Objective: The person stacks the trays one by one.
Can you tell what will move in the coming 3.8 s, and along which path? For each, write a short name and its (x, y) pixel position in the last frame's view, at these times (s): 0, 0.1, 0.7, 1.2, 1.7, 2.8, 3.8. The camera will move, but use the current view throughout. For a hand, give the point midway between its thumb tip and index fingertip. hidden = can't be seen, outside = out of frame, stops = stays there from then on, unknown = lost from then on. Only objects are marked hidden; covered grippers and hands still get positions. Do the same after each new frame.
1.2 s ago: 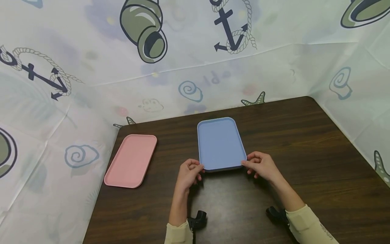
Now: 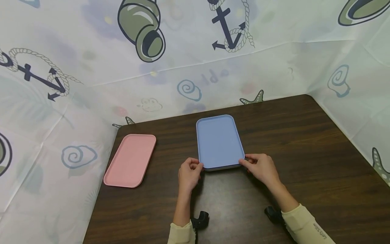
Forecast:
left hand: (196, 163) (196, 163) (196, 163) (196, 164) (178, 173) (131, 189) (96, 185)
right hand: (236, 159) (236, 158) (237, 159) (237, 158) (226, 159) (174, 187) (157, 184)

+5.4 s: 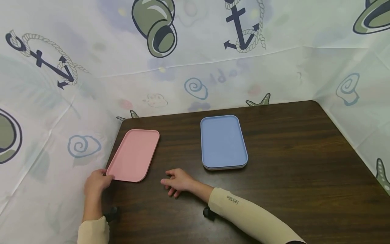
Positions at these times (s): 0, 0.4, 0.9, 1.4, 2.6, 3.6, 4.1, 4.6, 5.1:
pink tray: (134, 155) (138, 157) (145, 158) (146, 163) (140, 154) (179, 132) (204, 130) (217, 133) (222, 138)
left hand: (104, 173) (111, 178) (123, 184) (129, 189) (124, 185) (160, 163) (180, 157) (191, 156) (198, 157)
right hand: (159, 176) (158, 176) (162, 171) (165, 168) (165, 159) (204, 146) (225, 149) (235, 154) (241, 157)

